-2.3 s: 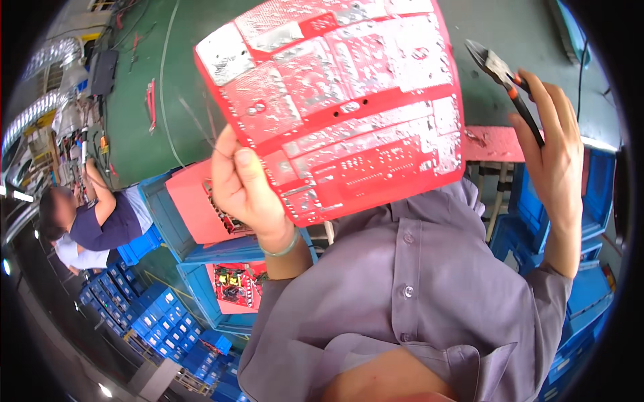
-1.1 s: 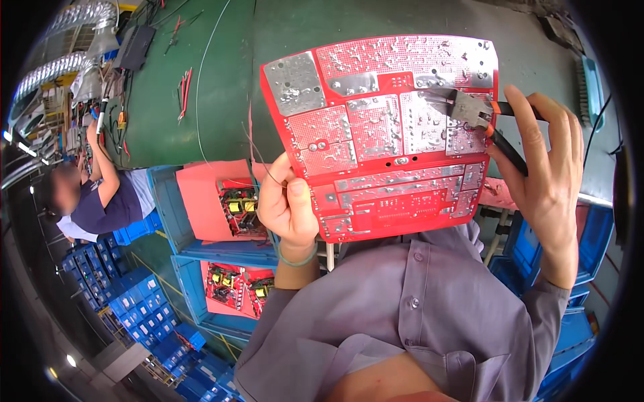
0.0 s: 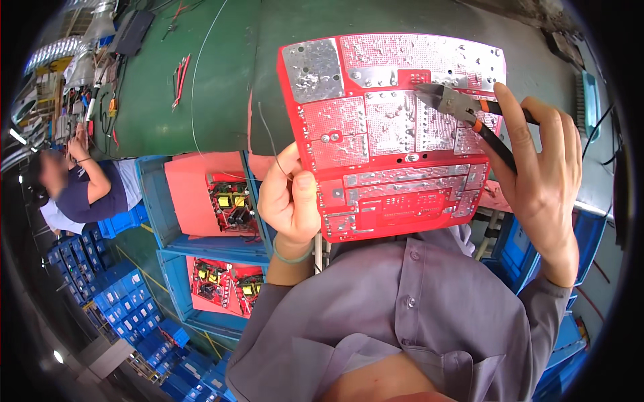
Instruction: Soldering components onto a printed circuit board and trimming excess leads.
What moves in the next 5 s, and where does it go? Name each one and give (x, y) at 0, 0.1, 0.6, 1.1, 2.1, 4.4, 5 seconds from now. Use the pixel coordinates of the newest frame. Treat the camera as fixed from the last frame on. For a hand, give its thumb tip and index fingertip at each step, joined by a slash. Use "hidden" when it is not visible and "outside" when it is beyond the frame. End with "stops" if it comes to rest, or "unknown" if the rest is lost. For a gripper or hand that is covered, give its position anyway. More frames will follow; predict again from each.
red circuit board: (401, 144) (400, 143) (398, 142) (392, 145) (392, 143) (392, 132) (392, 132)
black and orange side cutters: (473, 113) (477, 109) (472, 109) (542, 105) (534, 125) (520, 84) (520, 84)
thin solder wire: (276, 156) (275, 155) (265, 151) (252, 152) (250, 148) (390, 127) (388, 130)
left hand: (301, 174)/(297, 134) (301, 174)/(296, 136) (297, 173)/(291, 136) (290, 175)/(286, 137) (287, 168)/(282, 132) (338, 151)/(357, 130) (338, 151)/(360, 130)
right hand: (504, 141)/(501, 87) (507, 141)/(505, 85) (494, 143)/(493, 87) (533, 132)/(550, 94) (531, 152)/(544, 112) unknown

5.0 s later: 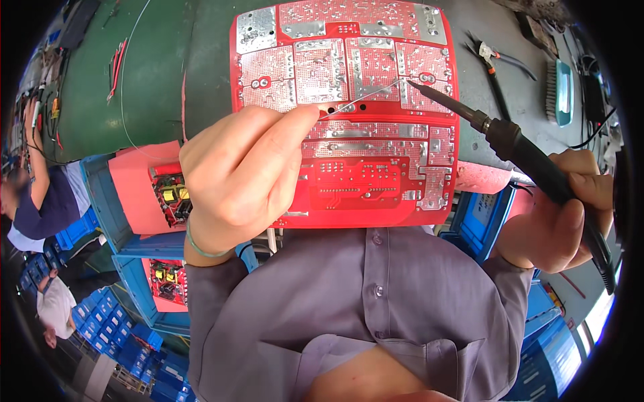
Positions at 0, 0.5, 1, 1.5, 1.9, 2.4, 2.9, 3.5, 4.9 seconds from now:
black soldering iron: (523, 153) (515, 149) (509, 151) (511, 148) (506, 147) (509, 146) (566, 151) (553, 162) (551, 177)
thin solder wire: (342, 108) (341, 110) (338, 110) (342, 105) (342, 108) (341, 106) (215, 90) (200, 80) (188, 105)
left hand: (282, 135)/(308, 108) (284, 135)/(306, 109) (285, 135)/(304, 107) (288, 133)/(310, 107) (291, 132)/(312, 108) (288, 130)/(308, 105) (214, 118)/(211, 101) (217, 122)/(225, 93) (204, 134)/(216, 102)
right hand: (572, 211)/(576, 166) (561, 207)/(565, 164) (557, 235)/(570, 171) (560, 235)/(570, 165) (557, 230)/(572, 153) (566, 244)/(571, 170) (599, 211)/(597, 194) (590, 202)/(579, 186) (581, 208)/(568, 209)

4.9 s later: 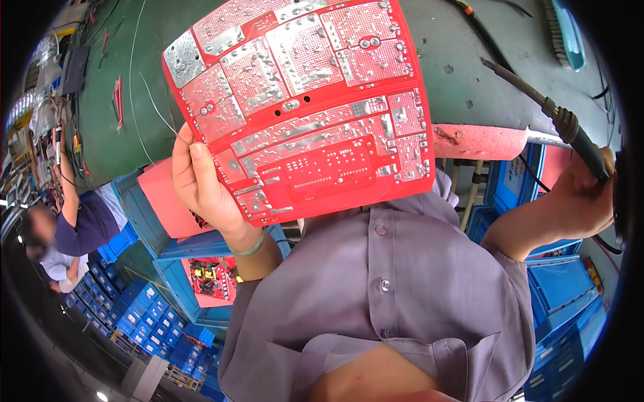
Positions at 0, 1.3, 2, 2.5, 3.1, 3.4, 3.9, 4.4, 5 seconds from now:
red circuit board: (294, 107) (312, 72) (310, 75) (316, 77) (311, 75) (321, 79) (324, 84) (321, 71) (318, 70)
black soldering iron: (574, 134) (575, 112) (575, 108) (574, 110) (572, 112) (573, 110) (577, 112) (583, 109) (579, 93)
thin solder wire: (169, 127) (175, 82) (181, 81) (185, 81) (184, 84) (192, 95) (198, 103) (203, 63) (341, 190)
left hand: (187, 147)/(194, 117) (194, 103)/(203, 74) (197, 101)/(207, 72) (189, 104)/(202, 76) (207, 116)/(207, 83) (215, 128)/(214, 93) (220, 134)/(213, 99) (212, 95)/(220, 70) (333, 218)/(319, 213)

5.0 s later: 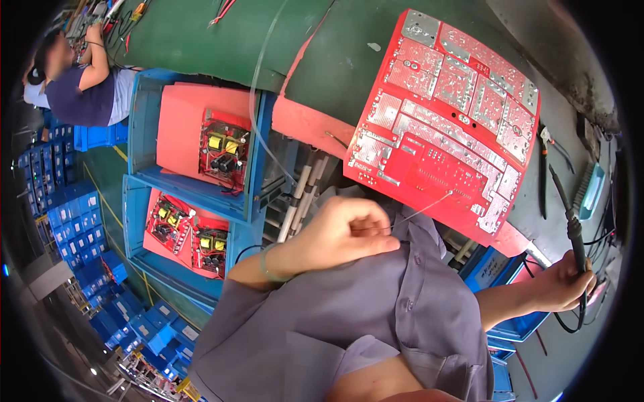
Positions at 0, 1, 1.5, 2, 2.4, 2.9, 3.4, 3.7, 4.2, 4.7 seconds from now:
red circuit board: (453, 125) (418, 104) (443, 96) stops
black soldering iron: (576, 233) (566, 245) (563, 233) (562, 227) (575, 202) (581, 150) (565, 132) (561, 127) stops
thin solder wire: (411, 216) outside outside (410, 0) (471, 97) (480, 55) (474, 60) stops
left hand: (390, 235)/(380, 226) (350, 18)/(370, 26) outside (348, 88)/(373, 57) (428, 97)/(445, 73) (442, 55)/(460, 51) (433, 69)/(454, 58) (432, 68)/(451, 57) (431, 65)/(449, 54) unknown
right hand: (585, 268)/(581, 275) (580, 279)/(571, 282) (581, 266)/(578, 263) (579, 262)/(575, 257) (591, 252)/(589, 235) (604, 199)/(599, 185) (592, 170)/(589, 164) (587, 164)/(586, 157) stops

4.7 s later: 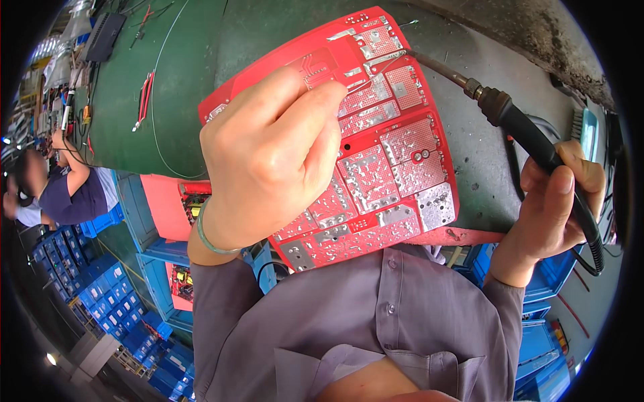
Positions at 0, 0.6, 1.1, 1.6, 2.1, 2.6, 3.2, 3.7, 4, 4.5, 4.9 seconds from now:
black soldering iron: (515, 121) (518, 120) (528, 144) (520, 140) (521, 137) (528, 143) (523, 143) stops
thin solder wire: (363, 81) (363, 82) (371, 97) (372, 92) (372, 90) (372, 93) (373, 93) stops
right hand: (559, 176)/(562, 151) (566, 180)/(565, 150) (579, 203)/(571, 173) (571, 196)/(563, 167) (571, 194)/(566, 162) (578, 200)/(571, 169) (570, 199)/(564, 173) (572, 194)/(567, 162) (570, 195)/(566, 163) stops

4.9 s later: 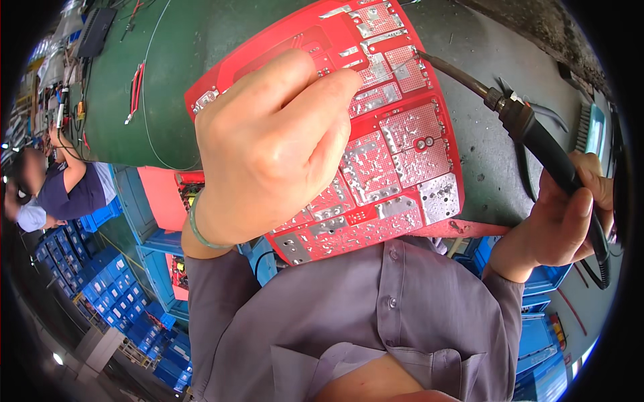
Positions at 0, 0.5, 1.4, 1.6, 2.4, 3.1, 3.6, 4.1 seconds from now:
black soldering iron: (534, 136) (533, 142) (533, 143) (533, 142) (539, 142) (535, 147) stops
right hand: (583, 200)/(580, 166) (579, 209)/(572, 181) (578, 215)/(571, 182) (578, 216)/(571, 182) (585, 217)/(579, 179) (582, 221)/(575, 184) (584, 228)/(576, 187) (584, 236)/(582, 189)

